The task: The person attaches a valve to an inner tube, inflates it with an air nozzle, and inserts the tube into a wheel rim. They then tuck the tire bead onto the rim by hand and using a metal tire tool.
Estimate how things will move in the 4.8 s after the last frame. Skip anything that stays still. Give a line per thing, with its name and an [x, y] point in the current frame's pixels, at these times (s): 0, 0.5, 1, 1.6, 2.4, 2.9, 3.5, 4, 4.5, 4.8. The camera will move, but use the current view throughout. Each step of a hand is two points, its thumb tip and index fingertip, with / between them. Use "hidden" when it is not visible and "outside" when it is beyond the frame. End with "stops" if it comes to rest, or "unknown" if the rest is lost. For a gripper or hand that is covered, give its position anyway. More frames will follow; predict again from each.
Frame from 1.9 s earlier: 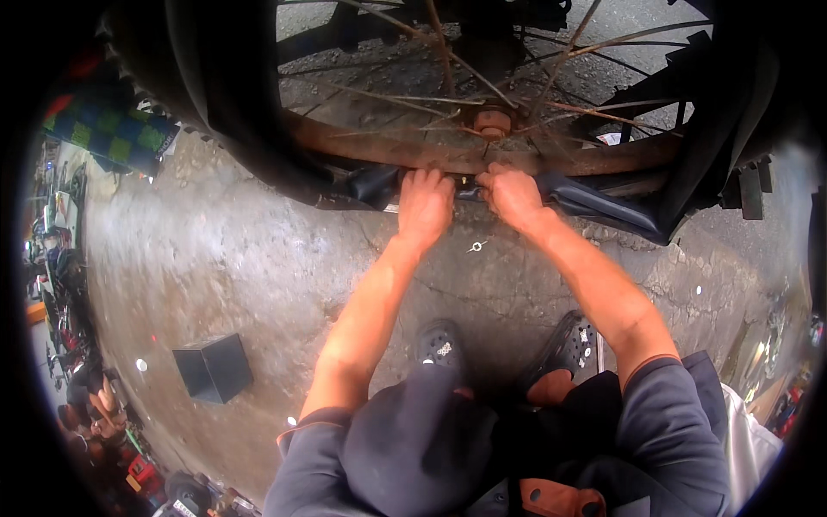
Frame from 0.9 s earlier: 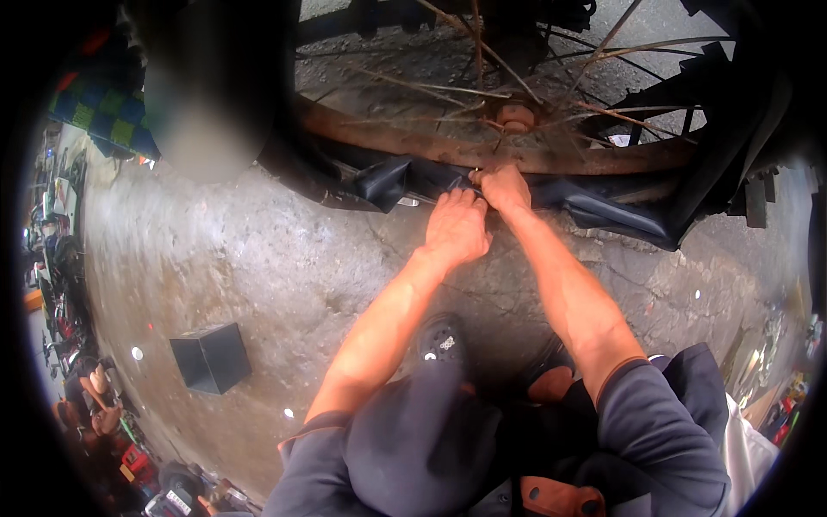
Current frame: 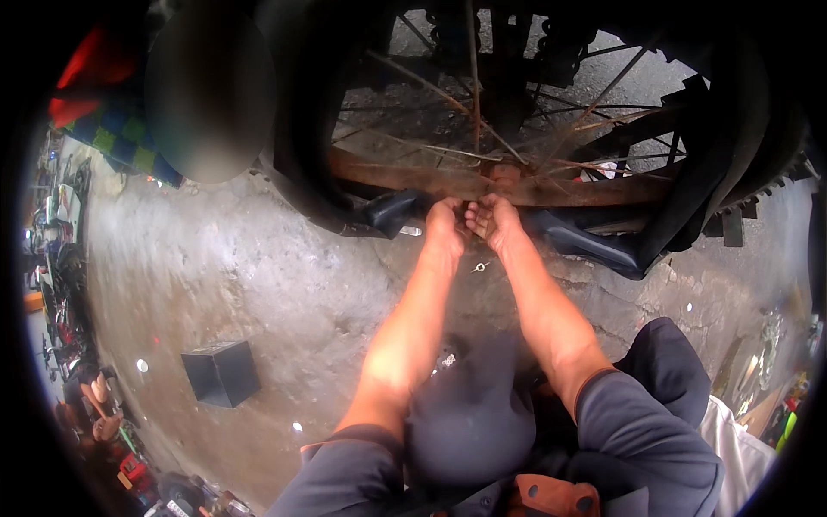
black rubber inner tube: [465, 207] [463, 207] [463, 208] [465, 207] [475, 211] [478, 211] [497, 209] [593, 236] [598, 242] [595, 224]
left hand: [458, 200]/[465, 199] [453, 201]/[465, 200] [456, 200]/[465, 200] [455, 203]/[465, 206] [456, 198]/[462, 193] [453, 195]/[462, 188] [496, 244]/[499, 211] [571, 244]/[586, 220] [579, 253]/[599, 216] [619, 280]/[630, 263]
right hand: [485, 197]/[477, 201] [479, 193]/[480, 201] [476, 194]/[478, 203] [472, 198]/[472, 206] [491, 208]/[489, 211] [480, 213]/[476, 214] [566, 250]/[577, 242] [627, 252]/[625, 233] [627, 272]/[634, 256] [631, 301]/[647, 254]

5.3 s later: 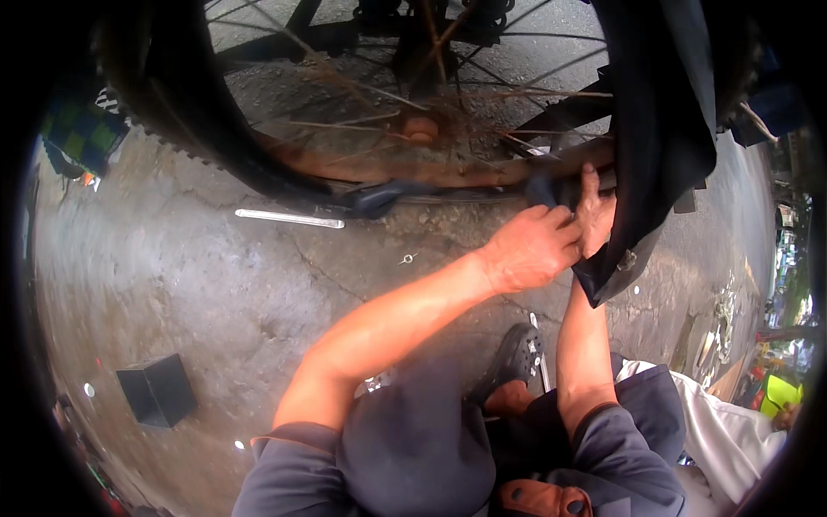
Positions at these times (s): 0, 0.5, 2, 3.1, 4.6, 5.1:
black rubber inner tube: [543, 194] [514, 201] [457, 202] [486, 203] [455, 197] [450, 196]
left hand: [561, 261]/[570, 246] [485, 186]/[484, 183] [402, 237]/[397, 193] [463, 223]/[467, 191] [429, 213]/[425, 185] [410, 227]/[411, 185]
right hand: [581, 175]/[602, 162] [460, 213]/[469, 205] [528, 200]/[545, 197] [484, 211]/[488, 201] [468, 216]/[472, 210] [477, 208]/[487, 208]

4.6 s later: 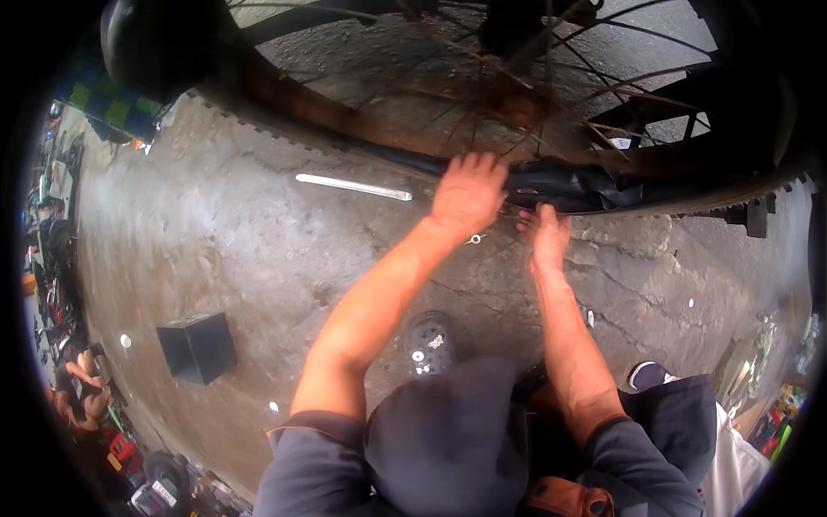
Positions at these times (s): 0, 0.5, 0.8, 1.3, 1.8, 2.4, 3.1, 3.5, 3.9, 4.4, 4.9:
black rubber inner tube: [530, 181] [525, 179] [531, 173] [520, 188] [508, 184] [470, 176] [472, 169] [496, 170] [526, 173] [505, 168] [553, 186]
rusty spoked wheel with knobby tire: [514, 65] [508, 63] [497, 58] [500, 66] [505, 64] [513, 71] [507, 64] stops
left hand: [502, 195]/[501, 165] [480, 206]/[484, 163] [483, 198]/[488, 159] [489, 185]/[488, 175] [481, 198]/[484, 170] [443, 219]/[450, 180] [451, 199]/[454, 156] [444, 208]/[442, 180] [492, 202]/[493, 160] [407, 185]/[410, 148] [541, 201]/[539, 162]
right hand: [540, 202]/[545, 196] [551, 195]/[560, 196] [603, 183]/[621, 183] [548, 204]/[554, 198] [539, 197]/[547, 195] [503, 209]/[496, 181] [484, 214]/[482, 179] [615, 183]/[640, 192] [528, 187]/[542, 189] [538, 223]/[541, 189] [493, 229]/[498, 200]

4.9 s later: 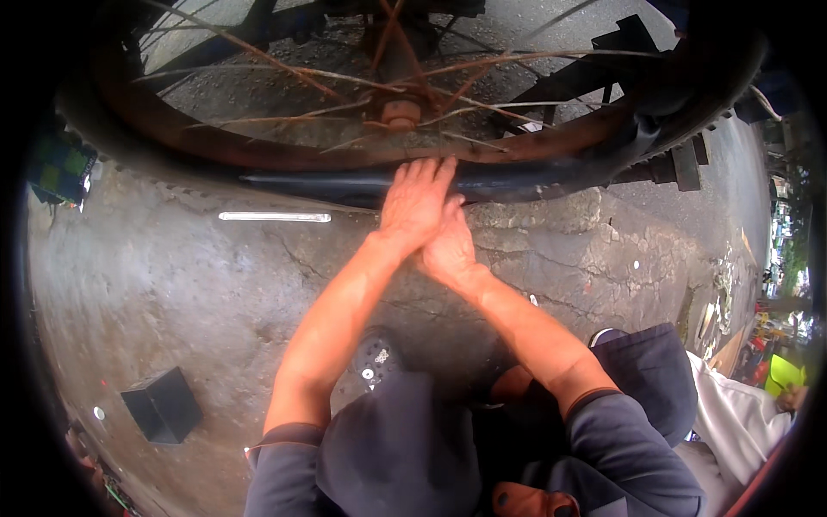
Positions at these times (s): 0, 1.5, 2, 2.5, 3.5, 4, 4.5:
black rubber inner tube: [468, 181] [486, 164] [441, 182] [422, 181] [410, 179] [360, 176] [380, 183]
rusty spoked wheel with knobby tire: [401, 70] [384, 74] [386, 80] [387, 82] [406, 81] [389, 85] [385, 88]
left hand: [457, 199]/[449, 160] [475, 169]/[469, 158] [414, 193]/[407, 188] [383, 193]/[379, 187] [397, 190]/[393, 189] [308, 195]/[316, 174] [335, 196]/[339, 183]
right hand: [415, 234]/[416, 206] [433, 221]/[424, 193] [436, 249]/[429, 212] [472, 217]/[470, 178] [432, 214]/[419, 185] [428, 206]/[419, 177] [434, 195]/[428, 180]

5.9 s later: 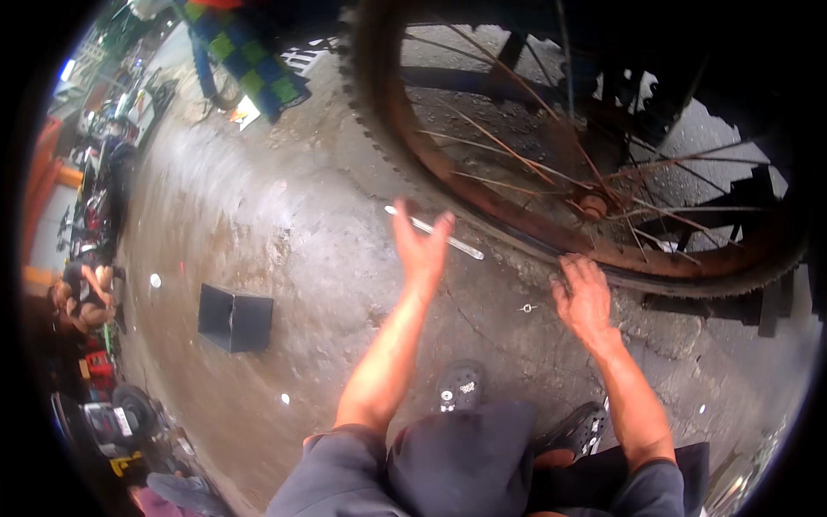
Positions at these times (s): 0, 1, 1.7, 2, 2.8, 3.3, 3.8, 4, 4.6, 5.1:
rusty spoked wheel with knobby tire: [597, 155] [562, 131] [555, 73] [592, 74] [608, 98] [610, 105] [632, 118] [626, 123] [616, 134] [615, 129]
left hand: [450, 215]/[404, 196] [394, 89]/[404, 58] outside outside outside [390, 23]/[386, 15] [345, 35]/[361, 38] [333, 28]/[340, 41] [298, 27]/[323, 32] [296, 58]/[319, 56]
right hand: [558, 285]/[564, 260] [395, 157]/[392, 108] unknown

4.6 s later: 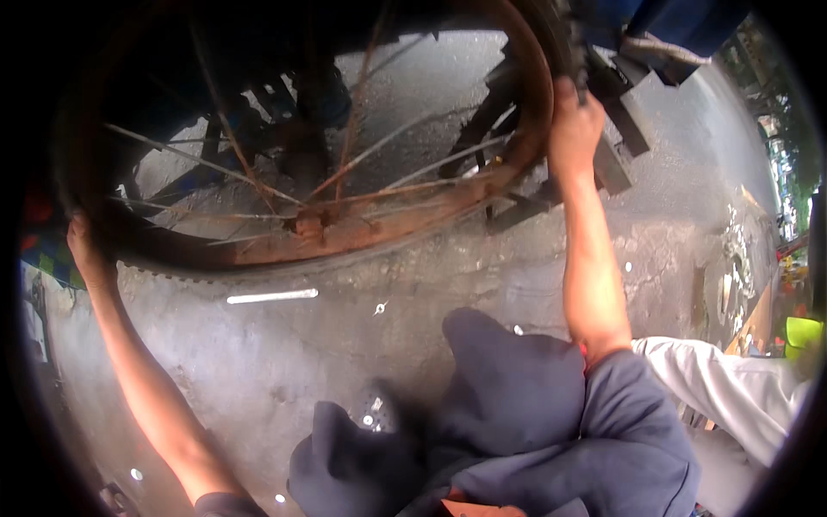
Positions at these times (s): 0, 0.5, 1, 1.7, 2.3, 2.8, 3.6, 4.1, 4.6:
rusty spoked wheel with knobby tire: [308, 140] [313, 131] [308, 120] [310, 121] [312, 117] [311, 116] [310, 117] [307, 138] [321, 164]
left hand: [77, 215]/[97, 199] [90, 239]/[105, 219] [144, 258]/[159, 237] [192, 265]/[203, 251] [238, 264]/[261, 261] [273, 262]/[295, 271] [302, 275]/[309, 283] [283, 278]/[288, 282] [281, 315]/[276, 308]
right hand: [546, 70]/[543, 63] [544, 65]/[542, 66] [537, 16]/[522, 10] [542, 50]/[543, 48] [539, 34]/[535, 31] [543, 53]/[550, 49] [556, 115]/[559, 96] [561, 83]/[571, 75] [592, 64]/[591, 37]

